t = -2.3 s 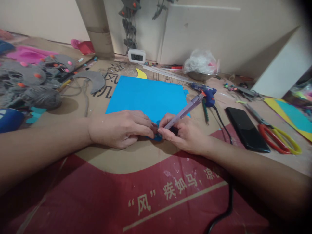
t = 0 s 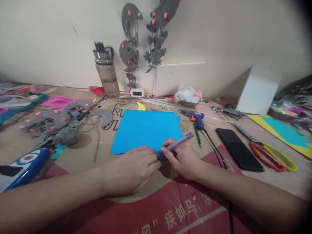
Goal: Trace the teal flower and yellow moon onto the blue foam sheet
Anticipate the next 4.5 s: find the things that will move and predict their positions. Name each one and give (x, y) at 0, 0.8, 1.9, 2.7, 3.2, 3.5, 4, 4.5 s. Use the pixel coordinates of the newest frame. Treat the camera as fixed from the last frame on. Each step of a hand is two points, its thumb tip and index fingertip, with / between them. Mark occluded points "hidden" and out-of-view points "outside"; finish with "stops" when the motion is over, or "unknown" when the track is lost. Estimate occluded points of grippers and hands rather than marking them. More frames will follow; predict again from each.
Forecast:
purple pen: (177, 143) (187, 133) (178, 138) (177, 137) (177, 136) (176, 137) (175, 138) (174, 136)
right hand: (162, 149)/(163, 153) (167, 139)/(169, 149) (162, 148)/(166, 156) (162, 146)/(167, 153) (161, 146)/(166, 153) (160, 147)/(164, 154) (158, 147)/(161, 154) (157, 146)/(161, 153)

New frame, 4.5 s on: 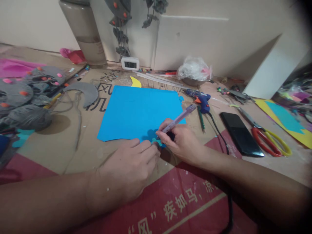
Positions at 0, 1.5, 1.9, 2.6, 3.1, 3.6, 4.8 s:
purple pen: (177, 120) (174, 122) (173, 121) (167, 114) (167, 115) (167, 115) (169, 117)
right hand: (156, 132)/(160, 139) (152, 133)/(156, 139) (152, 132)/(157, 138) (151, 128)/(154, 133) (151, 128)/(154, 134) (150, 130)/(154, 136) (151, 129)/(156, 137)

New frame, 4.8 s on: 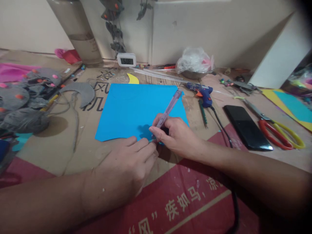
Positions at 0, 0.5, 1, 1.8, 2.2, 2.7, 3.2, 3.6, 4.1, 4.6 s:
purple pen: (167, 113) (183, 105) (194, 107) (196, 118) (191, 125) (202, 111) (201, 111) stops
right hand: (149, 127)/(155, 135) (161, 110)/(163, 119) (166, 111)/(164, 116) (169, 120)/(165, 123) (165, 128)/(162, 131) (179, 106)/(175, 113) (178, 107)/(174, 114) (177, 108)/(173, 116) stops

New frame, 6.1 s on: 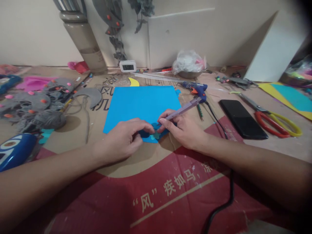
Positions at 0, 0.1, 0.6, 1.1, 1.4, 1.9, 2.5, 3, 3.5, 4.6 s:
purple pen: (181, 111) (180, 111) (179, 113) (180, 113) (182, 108) (172, 109) (169, 111) (168, 111) (166, 112) (168, 110)
left hand: (138, 134)/(153, 134) (143, 140)/(155, 140) (165, 165)/(165, 147) (172, 182)/(168, 149) (171, 181)/(166, 149) (170, 181)/(167, 147) (171, 180)/(166, 148) (170, 180)/(166, 148) (170, 178)/(166, 148) (170, 177)/(167, 147)
right hand: (159, 120)/(160, 132) (159, 120)/(160, 131) (159, 121)/(159, 127) (159, 121)/(159, 125) (158, 116)/(157, 121) (150, 121)/(156, 129) (150, 123)/(154, 130) stops

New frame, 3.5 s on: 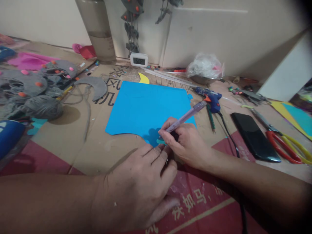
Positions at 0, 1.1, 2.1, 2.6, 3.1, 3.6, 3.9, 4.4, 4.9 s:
purple pen: (182, 120) (186, 118) (181, 121) (180, 122) (180, 122) (204, 117) (206, 134) (207, 143) (205, 140)
left hand: (181, 200)/(176, 161) (180, 198)/(177, 160) (180, 198)/(177, 161) (180, 197)/(177, 162) (179, 198)/(177, 161) (179, 199)/(175, 163) (178, 199)/(175, 163) (172, 176)/(175, 161) (164, 134)/(157, 134)
right hand: (159, 131)/(164, 139) (160, 130)/(164, 138) (158, 133)/(162, 140) (159, 135)/(162, 143) (159, 134)/(161, 141) (172, 126)/(172, 134) (174, 136)/(172, 139) (176, 142)/(172, 142) (177, 142)/(173, 143)

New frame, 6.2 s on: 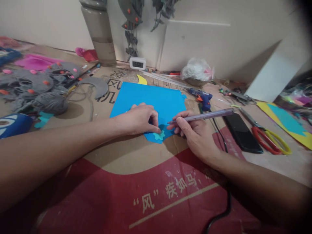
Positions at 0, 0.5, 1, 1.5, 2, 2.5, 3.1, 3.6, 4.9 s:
purple pen: (200, 117) (194, 123) (193, 122) (204, 120) (195, 122) (195, 121) (190, 126) (203, 114) (194, 134)
right hand: (176, 117)/(174, 121) (169, 127)/(167, 132) (170, 126)/(167, 135) (179, 119)/(175, 120) (171, 125)/(170, 128) (171, 124)/(169, 129) (167, 130)/(164, 132) (180, 113)/(177, 119) (167, 127)/(170, 126)

